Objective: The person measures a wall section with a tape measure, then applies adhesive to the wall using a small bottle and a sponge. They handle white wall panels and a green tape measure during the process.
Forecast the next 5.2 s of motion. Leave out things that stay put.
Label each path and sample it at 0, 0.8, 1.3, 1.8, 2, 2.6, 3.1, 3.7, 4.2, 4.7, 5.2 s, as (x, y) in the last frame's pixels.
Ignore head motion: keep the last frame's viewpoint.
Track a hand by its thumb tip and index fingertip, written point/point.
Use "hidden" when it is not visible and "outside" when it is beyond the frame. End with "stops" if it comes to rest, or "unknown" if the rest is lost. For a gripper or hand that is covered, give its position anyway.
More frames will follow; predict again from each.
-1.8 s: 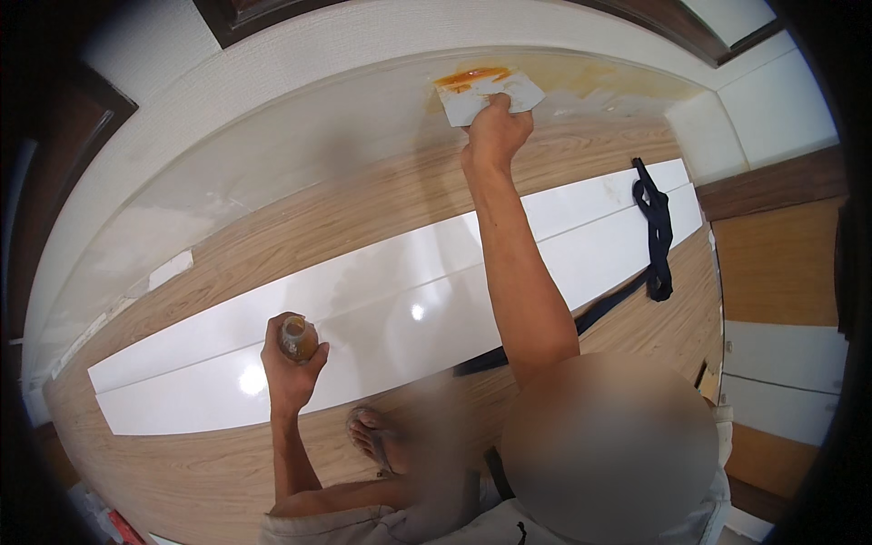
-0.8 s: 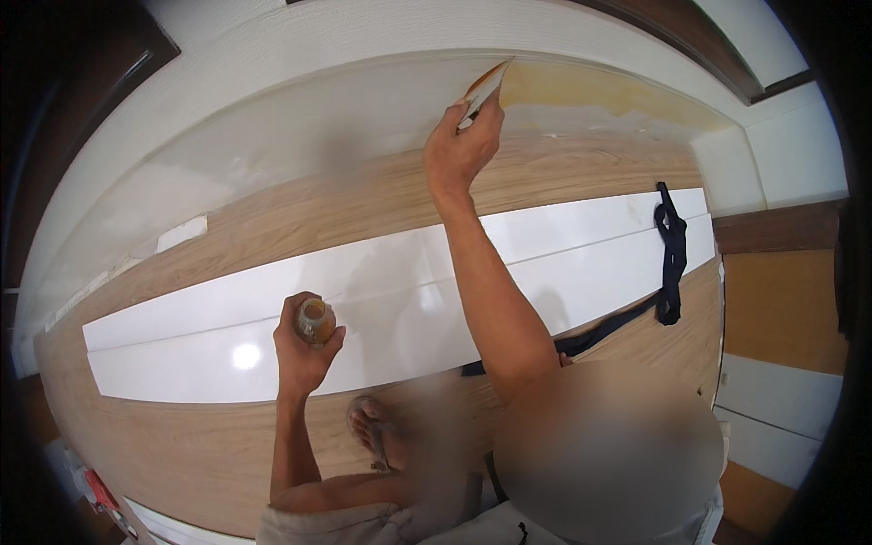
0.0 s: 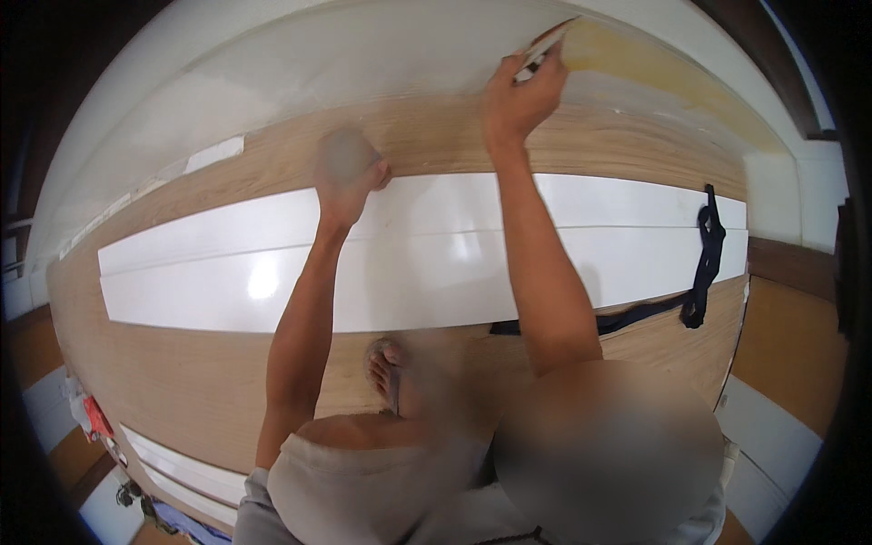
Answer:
flat white adhesive spreader: (545, 46) (515, 52) (437, 54) (463, 87) (460, 71) (615, 67) (632, 83) (492, 50) (391, 49) (421, 59) (289, 93)
small bottle of amber adhesive: (360, 163) (350, 146) (311, 145) (302, 140) (302, 137) (305, 139) (303, 139) (305, 140) (300, 141) (269, 144) (242, 165)
left hand: (385, 162)/(361, 134) (384, 151)/(354, 122) (343, 148)/(314, 125) (330, 147)/(298, 127) (331, 146)/(299, 126) (330, 147)/(299, 127) (326, 147)/(296, 125) (328, 147)/(297, 126) (329, 151)/(298, 128) (299, 145)/(265, 134) (262, 157)/(238, 153)
right hand: (515, 56)/(559, 37) (487, 64)/(532, 42) (392, 93)/(434, 42) (445, 102)/(480, 77) (452, 73)/(489, 58) (643, 76)/(617, 66) (618, 80)/(643, 82) (458, 72)/(504, 37) (345, 98)/(385, 43) (377, 100)/(411, 54) (289, 138)/(297, 91)

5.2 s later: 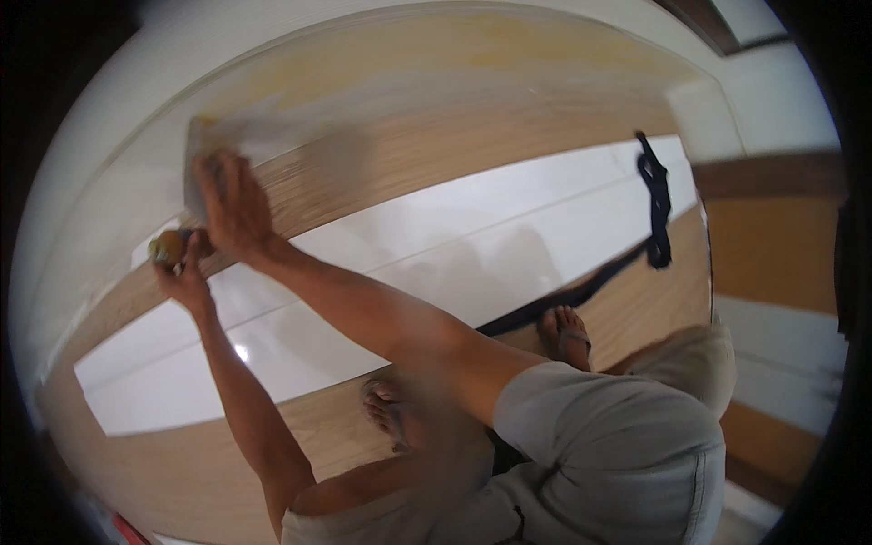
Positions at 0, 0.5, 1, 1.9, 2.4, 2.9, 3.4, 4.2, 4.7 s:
flat white adhesive spreader: (203, 161) (297, 114) (508, 87) (519, 60) (409, 87) (152, 247) stops
long dark cloth strip: (658, 204) (658, 204) (658, 204) (658, 204) (658, 204) (658, 204) (658, 204) (666, 207) (720, 431)
left hand: (192, 233)/(169, 235) (195, 233)/(165, 235) (198, 228)/(164, 235) (201, 233)/(175, 230) (204, 231)/(179, 233) (203, 251)/(186, 245) (192, 267)/(169, 265) (319, 434)/(291, 430) outside
right hand: (212, 208)/(206, 157) (312, 97)/(291, 95) (538, 76)/(521, 70) (502, 66)/(540, 52) (405, 103)/(429, 71) (179, 277)/(151, 267) (499, 195)/(472, 180) (714, 168)/(705, 169) (564, 351)/(563, 321)

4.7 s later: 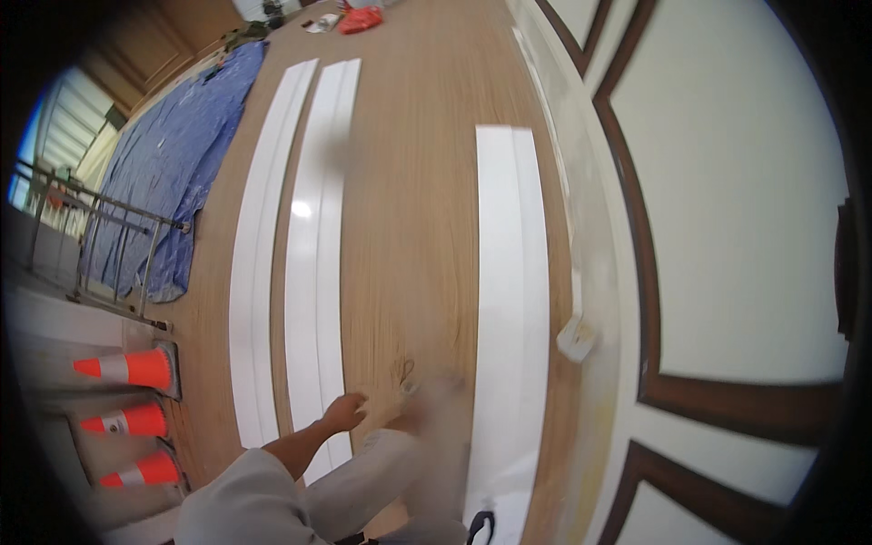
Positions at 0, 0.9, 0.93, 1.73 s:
long dark cloth strip: (481, 526) outside outside outside
left hand: (365, 414)/(363, 400) (290, 165)/(289, 166) (290, 162)/(289, 163) (331, 16)/(328, 20)
right hand: (478, 486)/(482, 488) (544, 136)/(530, 151) (529, 97)/(515, 107) outside

